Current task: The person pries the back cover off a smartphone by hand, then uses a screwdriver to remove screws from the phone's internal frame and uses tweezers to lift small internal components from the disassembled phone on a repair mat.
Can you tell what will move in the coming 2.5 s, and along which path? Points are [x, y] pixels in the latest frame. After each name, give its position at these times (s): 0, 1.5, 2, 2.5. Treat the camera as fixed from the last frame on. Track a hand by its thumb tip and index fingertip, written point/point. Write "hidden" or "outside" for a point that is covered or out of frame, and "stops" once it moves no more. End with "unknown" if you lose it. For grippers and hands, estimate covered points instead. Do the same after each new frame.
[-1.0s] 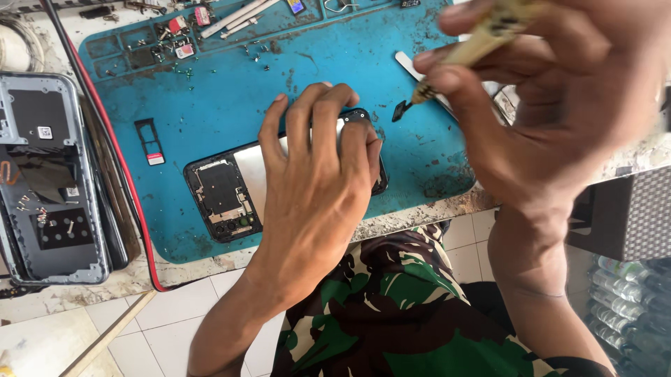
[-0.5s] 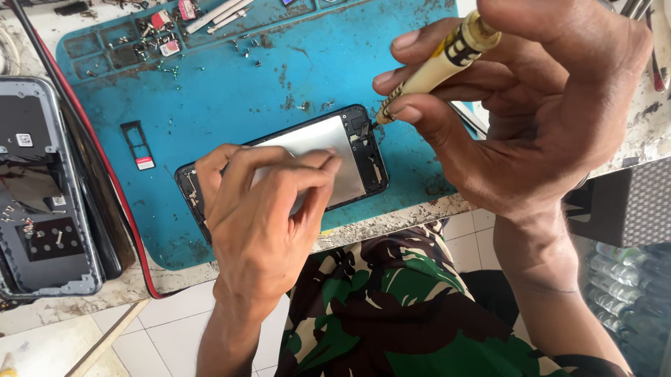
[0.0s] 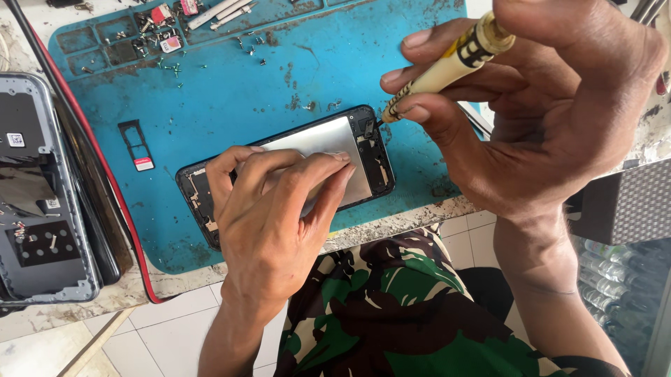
yellowish precision screwdriver: [443, 72] [431, 129] [435, 139] [423, 121]
left hand: [347, 169]/[333, 158] [246, 88]/[225, 76] [261, 56]/[247, 35] [267, 53]/[255, 15]
right hand: [429, 99]/[516, 16] [453, 112]/[481, 96] [429, 146]/[460, 124] [448, 103]/[454, 85]

